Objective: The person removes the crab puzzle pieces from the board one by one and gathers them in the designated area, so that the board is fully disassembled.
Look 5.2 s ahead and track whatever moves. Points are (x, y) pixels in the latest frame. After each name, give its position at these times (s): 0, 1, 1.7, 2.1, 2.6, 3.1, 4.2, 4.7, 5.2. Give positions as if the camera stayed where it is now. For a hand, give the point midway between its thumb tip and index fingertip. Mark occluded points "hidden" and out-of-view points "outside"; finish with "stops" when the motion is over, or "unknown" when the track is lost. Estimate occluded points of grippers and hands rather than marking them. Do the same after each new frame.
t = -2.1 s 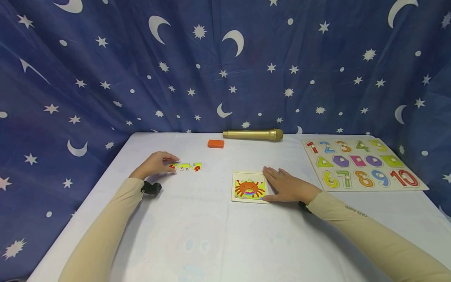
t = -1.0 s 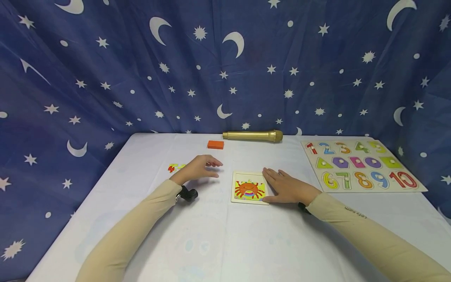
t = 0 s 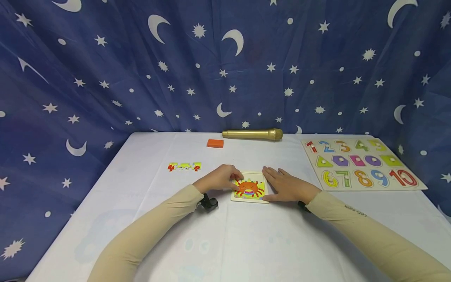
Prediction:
yellow and orange crab jigsaw piece: (240, 185) (240, 185) (240, 185) (240, 185) (240, 184) (239, 181) (189, 173) (174, 178) (169, 177)
left hand: (240, 185) (242, 186) (241, 185) (239, 185) (238, 184) (235, 182) (186, 175) (170, 178) (166, 178)

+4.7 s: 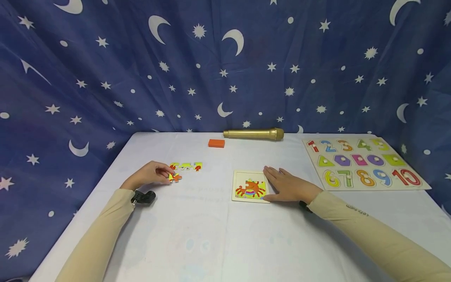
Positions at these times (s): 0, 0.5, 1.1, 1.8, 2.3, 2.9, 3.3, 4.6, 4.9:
left hand: (171, 178) (167, 178) (166, 177) (166, 177) (167, 176) (166, 176) (166, 175) (180, 167) (200, 167)

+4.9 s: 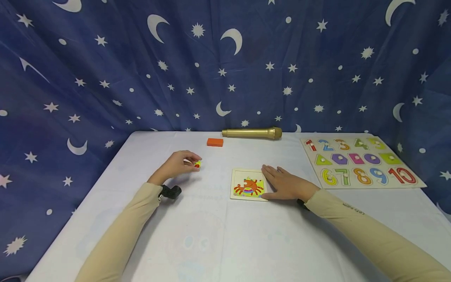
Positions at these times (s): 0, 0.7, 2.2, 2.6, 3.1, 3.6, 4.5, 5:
left hand: (199, 165) (239, 176) (248, 183) stops

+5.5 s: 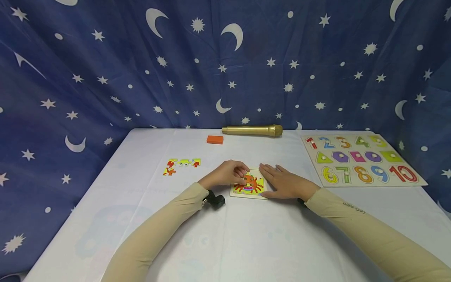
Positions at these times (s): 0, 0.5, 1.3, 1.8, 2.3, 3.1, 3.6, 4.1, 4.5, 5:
orange crab body jigsaw piece: (248, 179) (230, 176) (186, 173) (182, 173) stops
left hand: (247, 178) (228, 174) (183, 171) (180, 172) (178, 173) (177, 173) (179, 169) (202, 167) (228, 172) (249, 177)

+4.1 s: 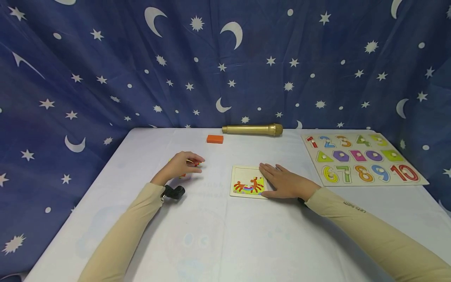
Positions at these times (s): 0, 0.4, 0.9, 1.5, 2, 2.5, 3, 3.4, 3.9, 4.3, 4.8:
left hand: (202, 167) (228, 171) (249, 177) (252, 181) (255, 183) (255, 182) (254, 181) (254, 180) (255, 180) (255, 180) (251, 176)

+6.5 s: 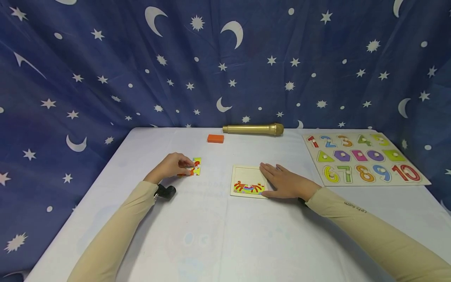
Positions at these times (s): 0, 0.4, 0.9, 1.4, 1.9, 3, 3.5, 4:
left hand: (192, 170) (192, 172) (192, 171) (210, 167) (235, 182) (239, 187) stops

